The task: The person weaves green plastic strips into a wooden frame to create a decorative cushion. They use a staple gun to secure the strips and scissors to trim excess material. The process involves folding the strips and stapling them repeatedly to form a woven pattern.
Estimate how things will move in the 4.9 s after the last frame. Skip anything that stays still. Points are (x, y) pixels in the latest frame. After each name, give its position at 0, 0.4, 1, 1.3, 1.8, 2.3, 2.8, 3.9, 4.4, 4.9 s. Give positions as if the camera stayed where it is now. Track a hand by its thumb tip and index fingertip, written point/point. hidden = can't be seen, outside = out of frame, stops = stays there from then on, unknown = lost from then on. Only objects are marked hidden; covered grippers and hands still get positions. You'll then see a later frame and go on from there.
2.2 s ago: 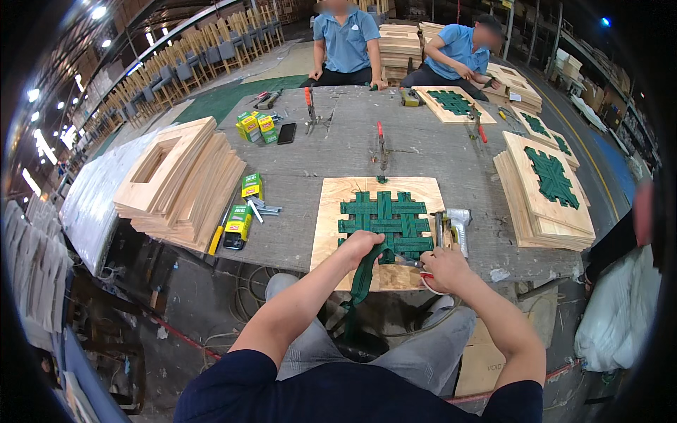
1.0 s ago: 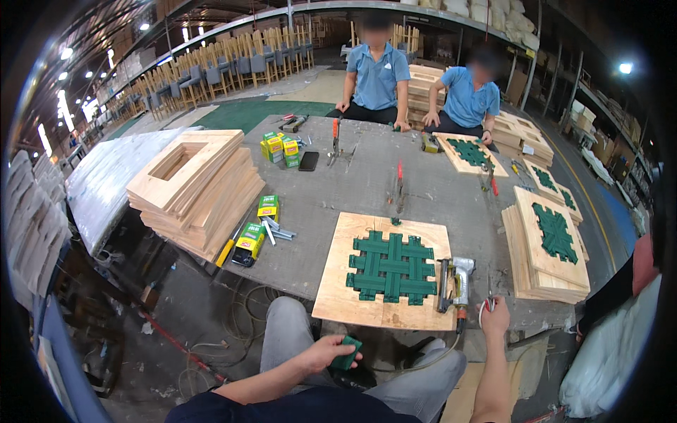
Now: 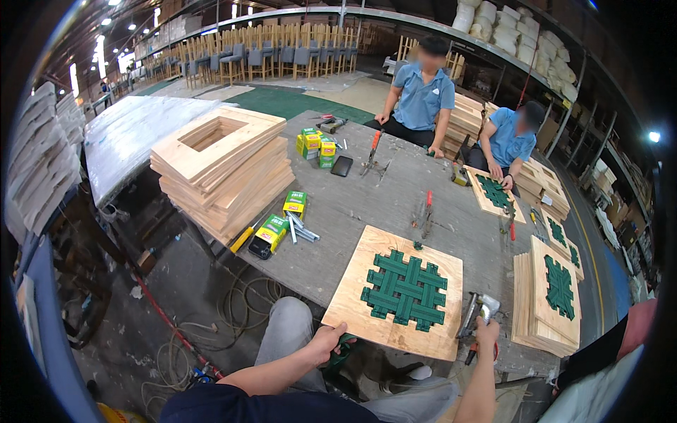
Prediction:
wooden frame with green woven webbing: (402, 289) (394, 288) (394, 288) (393, 287) (381, 280) stops
long green webbing strip: (338, 354) (331, 346) (320, 342) (322, 333) (338, 331) (357, 308) (359, 330) (363, 323) (368, 320) (376, 326)
left hand: (346, 323)/(352, 330) (334, 309)/(337, 313) (315, 325)/(320, 317) (313, 317)/(322, 307) (332, 317)/(341, 305) (355, 282)/(361, 254) (344, 277)/(336, 246) (349, 285)/(351, 277) (348, 279)/(349, 271) (353, 289)/(354, 280)
right hand: (478, 316)/(485, 318) (477, 317)/(485, 322) (440, 348)/(446, 347) (434, 352)/(439, 351) (393, 359)/(403, 358) (344, 354)/(343, 346) (377, 384)/(378, 385) (383, 351)/(385, 354) (395, 348)/(394, 351) (395, 358)/(394, 359)

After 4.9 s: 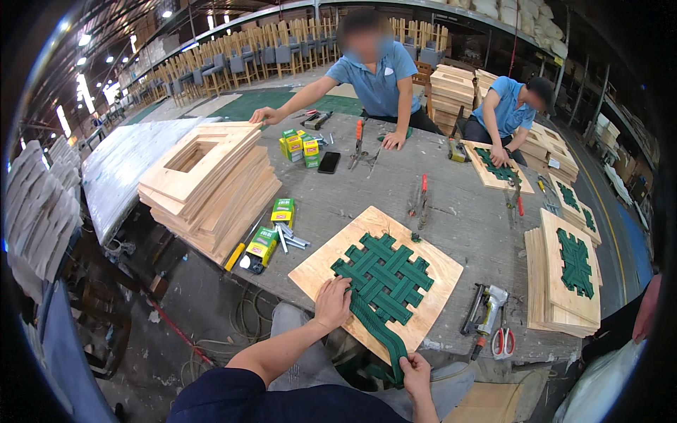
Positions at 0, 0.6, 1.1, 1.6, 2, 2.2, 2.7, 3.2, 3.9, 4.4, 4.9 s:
long green webbing strip: (378, 328) (382, 325) (405, 327) (383, 304) (383, 292) (383, 290) (383, 278) (382, 278) (381, 276) (390, 300) (394, 310)
left hand: (349, 292)/(349, 283) (351, 283)/(349, 279) (387, 281)/(383, 277) (386, 288)/(382, 282) (387, 272)/(383, 271) (380, 264)/(383, 264) (382, 265)/(386, 265) (387, 264)/(383, 266) (387, 265)/(382, 268) (381, 258)/(381, 264) (375, 231)/(381, 225)
right hand: (401, 358)/(400, 359) (414, 369)/(414, 370) (420, 376)/(426, 369) (377, 296)/(385, 291) (382, 284)/(377, 291) (396, 278)/(390, 293) (399, 269)/(387, 278) (405, 267)/(395, 281) (396, 267)/(392, 278) (404, 316)/(410, 306) (407, 351)/(421, 350)

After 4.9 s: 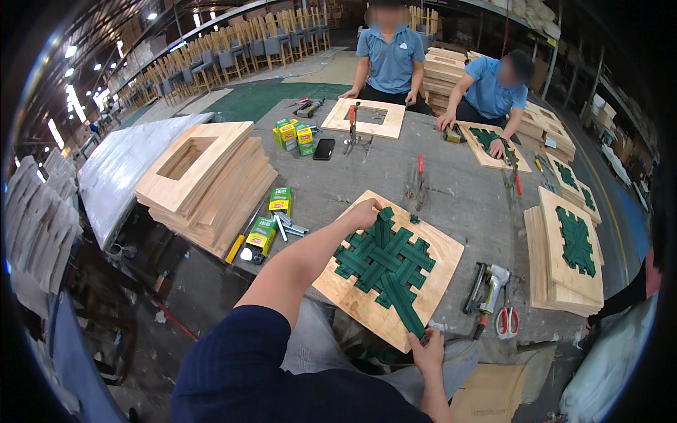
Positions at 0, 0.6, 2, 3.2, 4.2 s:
left hand: (373, 215)/(379, 209) (382, 209)/(382, 212) (381, 236)/(379, 237) (369, 235)/(374, 220) (373, 231)/(375, 220)
right hand: (412, 334)/(426, 332) (412, 353)/(417, 356) (394, 239)/(393, 235) (382, 218)/(385, 218) (490, 291)/(500, 296)

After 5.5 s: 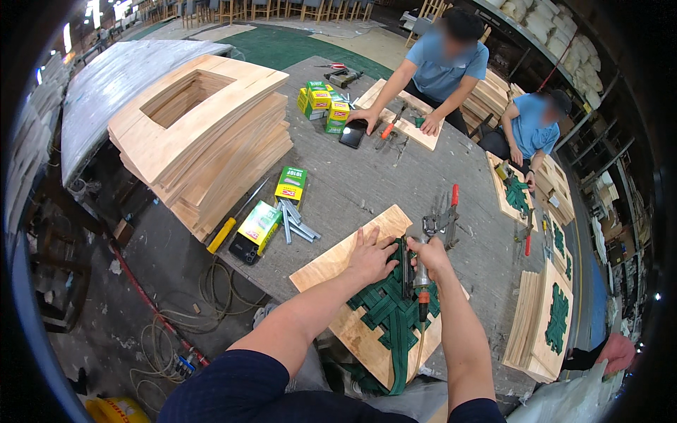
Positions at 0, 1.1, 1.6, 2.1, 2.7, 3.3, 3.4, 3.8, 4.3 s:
pneumatic staple gun: (417, 262) (410, 264) (411, 264) (419, 264) (475, 327) (474, 335) stops
left hand: (397, 262)/(396, 243) (388, 261)/(389, 255) (389, 260)/(390, 253) (388, 259)/(389, 254) (396, 257)/(394, 237) (389, 250)/(389, 235) (388, 248)/(387, 233) (373, 276)/(375, 266) (400, 375)/(395, 388)
right hand: (407, 239)/(410, 240) (400, 241)/(404, 241) (401, 242)/(404, 246) (405, 243)/(411, 242) (490, 307)/(480, 312) (427, 368)/(431, 367) (401, 374)/(411, 371) (388, 359)/(395, 361) (392, 393)/(382, 399)

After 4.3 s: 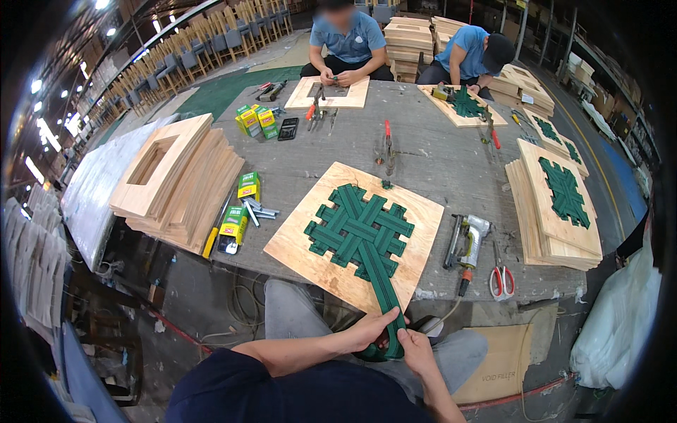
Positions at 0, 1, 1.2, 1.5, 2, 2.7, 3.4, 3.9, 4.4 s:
long green webbing strip: (380, 282) (379, 280) (381, 293) (382, 302) (384, 306) (380, 289) (382, 290) (388, 287) (390, 289)
pneumatic staple gun: (468, 242) (468, 242) (468, 242) (468, 242) (468, 242) (468, 242) (468, 242) (471, 242) (419, 290)
left hand: (396, 306)/(402, 324) (374, 318)/(392, 287) (371, 312)/(393, 284) (367, 308)/(394, 289) (369, 305)/(395, 294) (378, 357)/(381, 341) (408, 331)/(415, 323) (413, 327)/(416, 320) (417, 329)/(416, 324)
right hand: (399, 330)/(395, 341) (386, 295)/(378, 302) (388, 309)/(379, 320) (390, 323)/(383, 335) (395, 331)/(390, 344) (395, 329)/(390, 339) (414, 339)/(415, 334) (470, 239)/(477, 237) (420, 287)/(424, 283)

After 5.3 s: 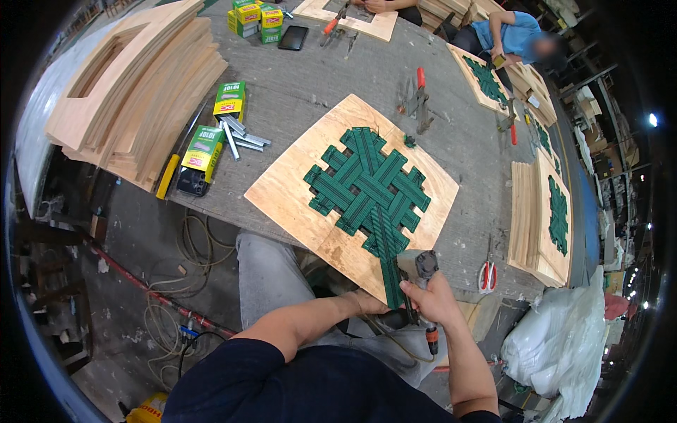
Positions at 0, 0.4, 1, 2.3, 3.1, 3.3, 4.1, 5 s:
long green webbing strip: (387, 259) (387, 255) (388, 262) (356, 259) (357, 258) (385, 246) (383, 250) (364, 265)
red and white scissors: (488, 271) (488, 271) (488, 271) (488, 271) (488, 271) (488, 271) (485, 269) (430, 269)
pneumatic staple gun: (419, 287) (413, 288) (430, 292) (417, 285) (428, 280) (464, 265) (470, 240) (470, 240)
left hand: (405, 303)/(408, 289) (402, 301)/(403, 295) (403, 310)/(399, 314) (390, 212)/(392, 226) (388, 217)/(384, 231) (388, 254)/(375, 259) (390, 267)/(375, 266) (395, 226)/(388, 246)
right hand: (404, 283)/(407, 285) (397, 285)/(402, 279) (416, 282)/(423, 277) (400, 276)/(407, 268) (424, 265)/(427, 261) (476, 242)/(472, 244) (483, 269)/(497, 260) (425, 278)/(429, 257)

